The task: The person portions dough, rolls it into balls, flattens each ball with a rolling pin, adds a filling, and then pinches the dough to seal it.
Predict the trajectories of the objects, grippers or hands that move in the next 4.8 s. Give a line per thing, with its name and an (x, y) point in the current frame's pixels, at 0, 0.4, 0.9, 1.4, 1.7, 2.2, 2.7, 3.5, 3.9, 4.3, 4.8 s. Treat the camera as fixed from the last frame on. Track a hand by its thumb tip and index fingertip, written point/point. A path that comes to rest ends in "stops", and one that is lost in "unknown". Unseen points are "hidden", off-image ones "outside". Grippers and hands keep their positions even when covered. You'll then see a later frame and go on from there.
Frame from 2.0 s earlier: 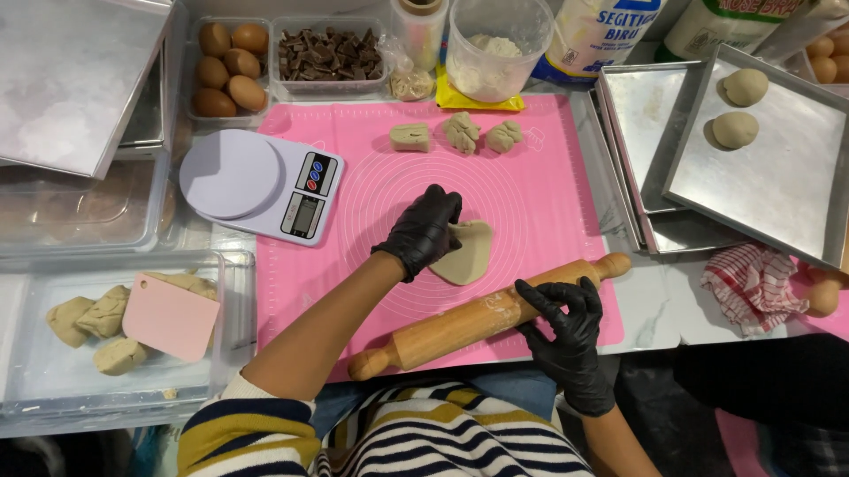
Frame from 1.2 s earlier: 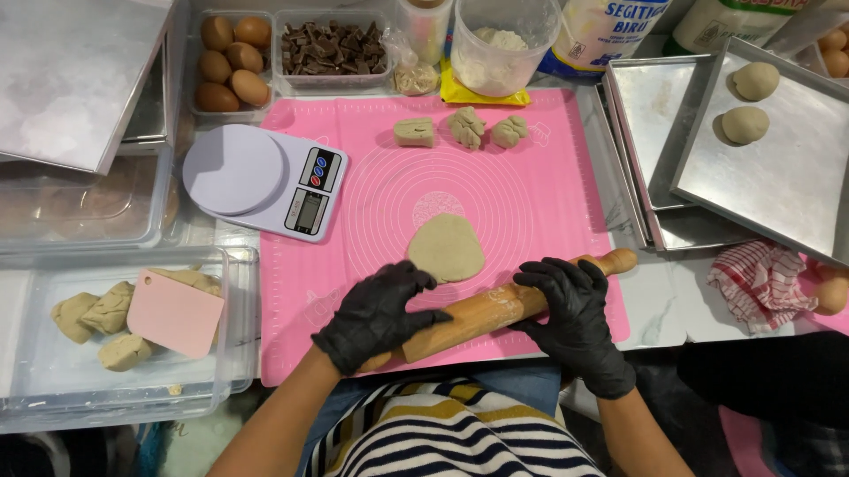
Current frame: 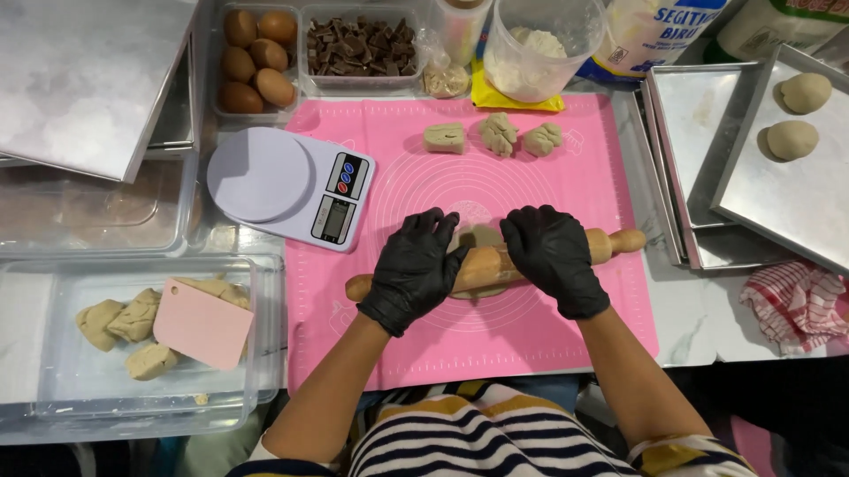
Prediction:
wooden rolling pin: (496, 264) (505, 295) (495, 257) (502, 296) (503, 288) (498, 258) (512, 303) (503, 273) (513, 300) (500, 267) (506, 290)
left hand: (463, 251)/(456, 217) (474, 307)/(478, 258) (458, 236)/(459, 188) (477, 315)/(482, 265) (478, 302)/(481, 245) (462, 240)/(463, 195) (488, 320)/(493, 280) (479, 274)/(481, 229) (492, 323)/(497, 276) (469, 249)/(462, 199) (480, 308)/(473, 249)
right hand: (500, 228)/(518, 237) (518, 279)/(519, 269) (495, 210)/(516, 224) (515, 277)/(505, 233) (513, 264)/(509, 239) (493, 214)/(501, 182) (522, 303)/(525, 256) (512, 245)/(493, 209) (527, 295)/(519, 254) (506, 230)/(494, 194) (518, 270)/(501, 231)

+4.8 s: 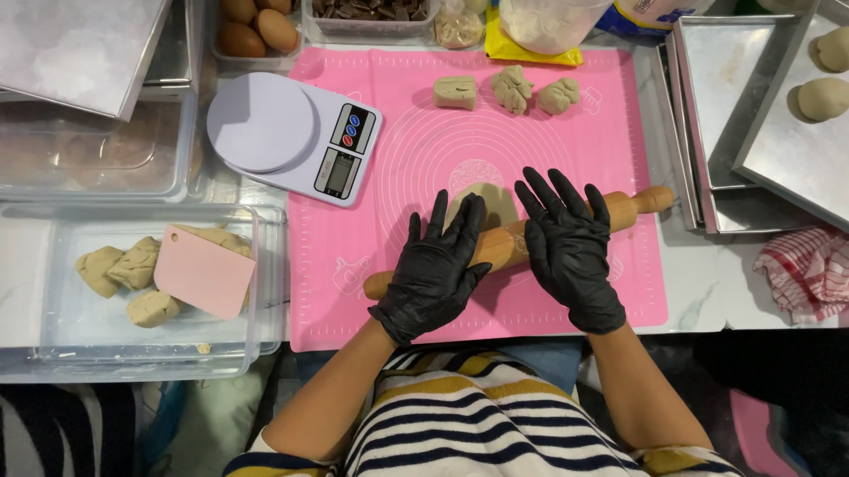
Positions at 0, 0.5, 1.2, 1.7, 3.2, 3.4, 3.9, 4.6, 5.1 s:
wooden rolling pin: (515, 244) (506, 226) (519, 267) (531, 306) (523, 291) (522, 279) (508, 204) (509, 200) (512, 209)
flattened dough piece: (483, 224) (483, 224) (483, 224) (484, 230) (496, 205) stops
left hand: (487, 263)/(482, 200) (476, 207)/(459, 151) (508, 308)/(499, 233) (481, 224)/(454, 194) (437, 211)/(455, 195) (458, 280)/(464, 251) (463, 226)/(448, 179) (477, 221)/(471, 170) (485, 243)/(480, 181)
right hand: (528, 224)/(512, 183) (516, 184)/(501, 152) (537, 267)/(525, 229) (546, 310)/(549, 287) (517, 310)/(525, 257) (522, 295)/(533, 240) (507, 234)/(507, 175) (523, 156)/(522, 139) (527, 183)/(531, 173)

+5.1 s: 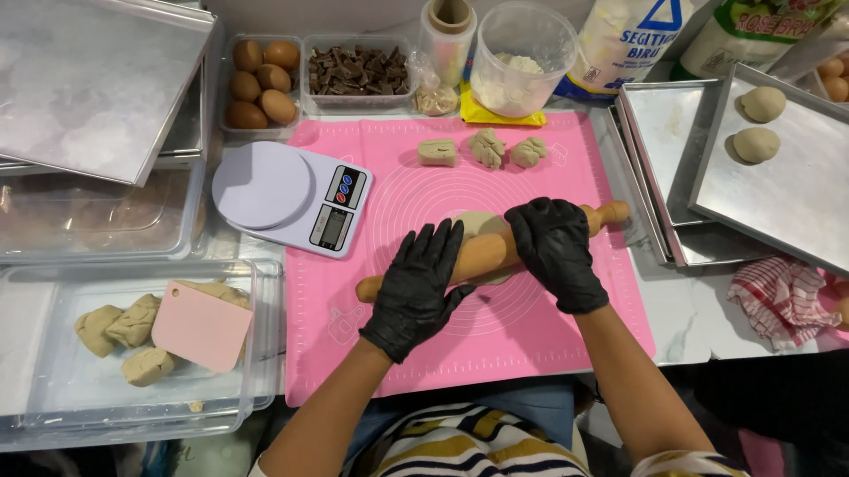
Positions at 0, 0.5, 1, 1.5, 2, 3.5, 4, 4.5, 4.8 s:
wooden rolling pin: (494, 250) (488, 243) (490, 244) (489, 236) (481, 223) (490, 227) (501, 258) (491, 238) (490, 229)
left hand: (471, 284)/(462, 227) (464, 276)/(463, 215) (464, 273)/(460, 223) (459, 258)/(455, 209) (450, 220)/(440, 181) (464, 225)/(456, 171) (476, 307)/(475, 234) (461, 262)/(459, 197) (460, 251)/(451, 191)
right hand: (506, 227)/(509, 218) (499, 203)/(518, 217) (499, 204)/(517, 216) (495, 196)/(514, 212) (487, 170)/(504, 182) (491, 188)/(507, 176) (518, 245)/(512, 210) (496, 208)/(505, 193) (486, 197)/(485, 167)

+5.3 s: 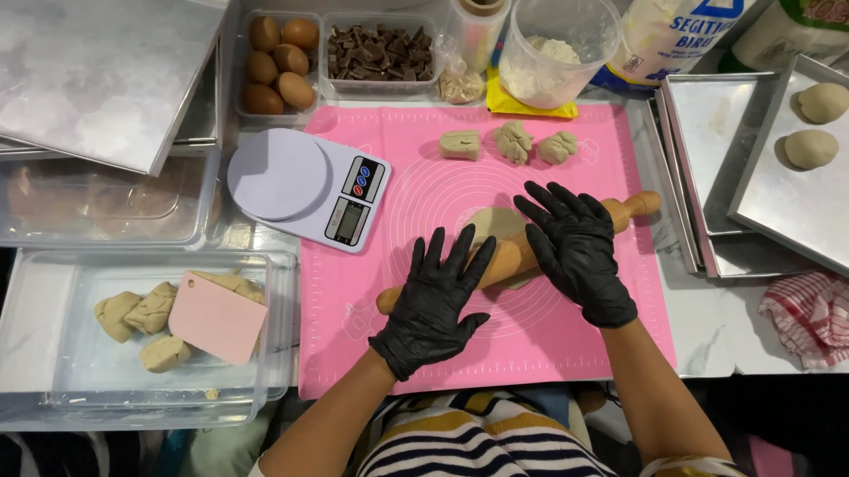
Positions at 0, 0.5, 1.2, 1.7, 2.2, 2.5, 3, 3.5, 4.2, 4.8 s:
wooden rolling pin: (517, 252) (517, 246) (524, 268) (520, 249) (520, 244) (527, 259) (529, 267) (527, 260) (523, 255) (510, 227)
left hand: (489, 311)/(494, 243) (488, 291)/(490, 217) (495, 345)/(499, 256) (489, 289)/(487, 210) (490, 276)/(486, 213) (492, 306)/(506, 234) (493, 333)/(500, 253) (493, 324)/(491, 239) (489, 304)/(486, 223) (474, 234)/(469, 182)
right hand: (530, 228)/(513, 197) (526, 221)/(522, 206) (543, 260)/(531, 226) (533, 222)/(523, 196) (535, 214)/(517, 190) (549, 247)/(536, 213) (530, 282)/(543, 229) (528, 266)/(529, 224) (520, 271)/(524, 222) (513, 192)/(522, 195)

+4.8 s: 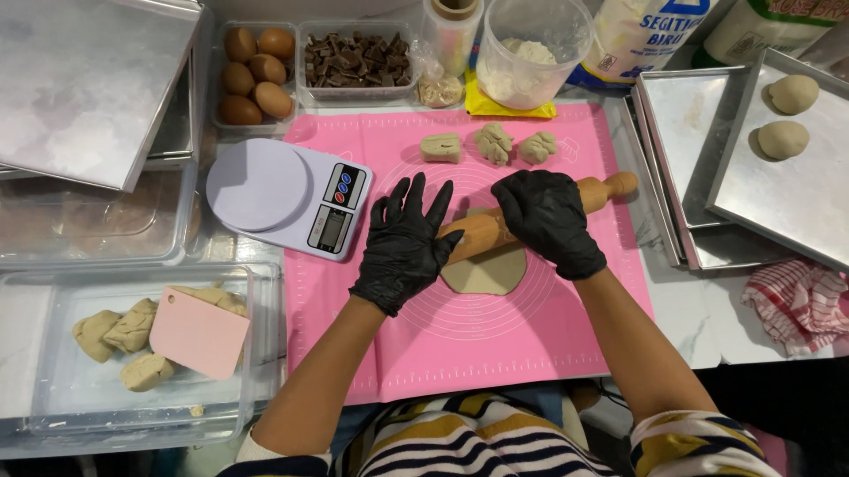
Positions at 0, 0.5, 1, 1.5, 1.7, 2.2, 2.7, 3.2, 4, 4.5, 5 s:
wooden rolling pin: (494, 228) (516, 267) (531, 316) (535, 329) (537, 328) (540, 332) (537, 331) (504, 244) (508, 258) (503, 245) (511, 265)
flattened dough piece: (483, 254) (483, 254) (483, 254) (481, 254) (480, 253) (510, 256) (475, 247) stops
left hand: (458, 237)/(451, 185) (485, 328)/(488, 259) (486, 403)/(497, 342) (471, 237)/(456, 203) (483, 235)/(460, 222) (501, 227)/(508, 229) (489, 386)/(480, 312) (447, 285)/(451, 232) (488, 271)/(485, 219) (482, 244)/(470, 190) (503, 299)/(488, 229)
right hand: (495, 193)/(504, 196) (535, 268)/(526, 232) (540, 325)/(560, 293) (533, 340)/(560, 301) (535, 340)/(563, 303) (541, 337)/(565, 304) (541, 336)/(545, 294) (507, 268)/(503, 211) (527, 230)/(534, 229) (515, 198)/(531, 205) (535, 234)/(526, 226)

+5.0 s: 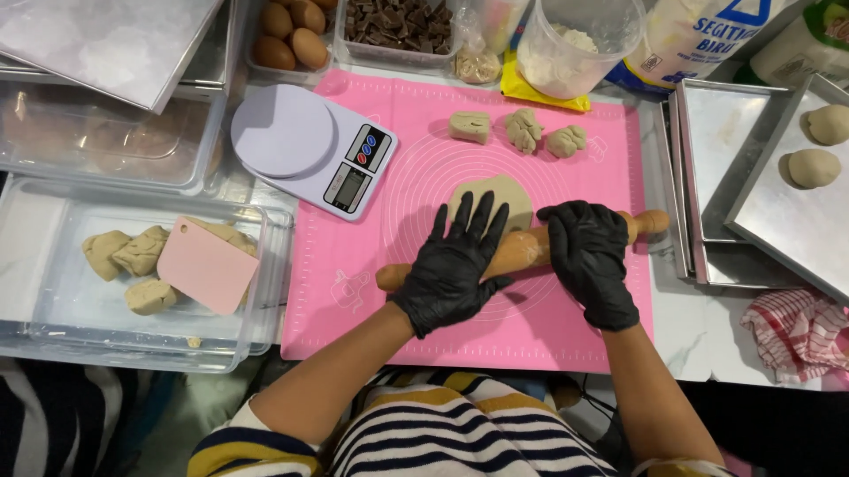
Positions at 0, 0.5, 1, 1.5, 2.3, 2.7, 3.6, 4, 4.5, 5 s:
wooden rolling pin: (523, 249) (519, 240) (522, 243) (540, 297) (535, 257) (526, 260) (533, 252) (530, 249) (534, 236) (522, 240)
left hand: (511, 280)/(508, 208) (509, 256)/(503, 186) (512, 264)/(504, 191) (496, 361)/(510, 287) (552, 195)/(544, 183) (534, 210)/(534, 188) (544, 198)/(547, 182) (545, 194)/(552, 175) (554, 170)/(564, 157) (553, 188)/(556, 180)
right hand: (551, 222)/(542, 214) (542, 206)/(540, 205) (546, 211)/(531, 188) (553, 308)/(557, 244) (533, 295)/(557, 239) (527, 305)/(547, 246) (554, 276)/(572, 234) (546, 287)/(558, 238) (541, 287)/(568, 242) (518, 282)/(544, 239)

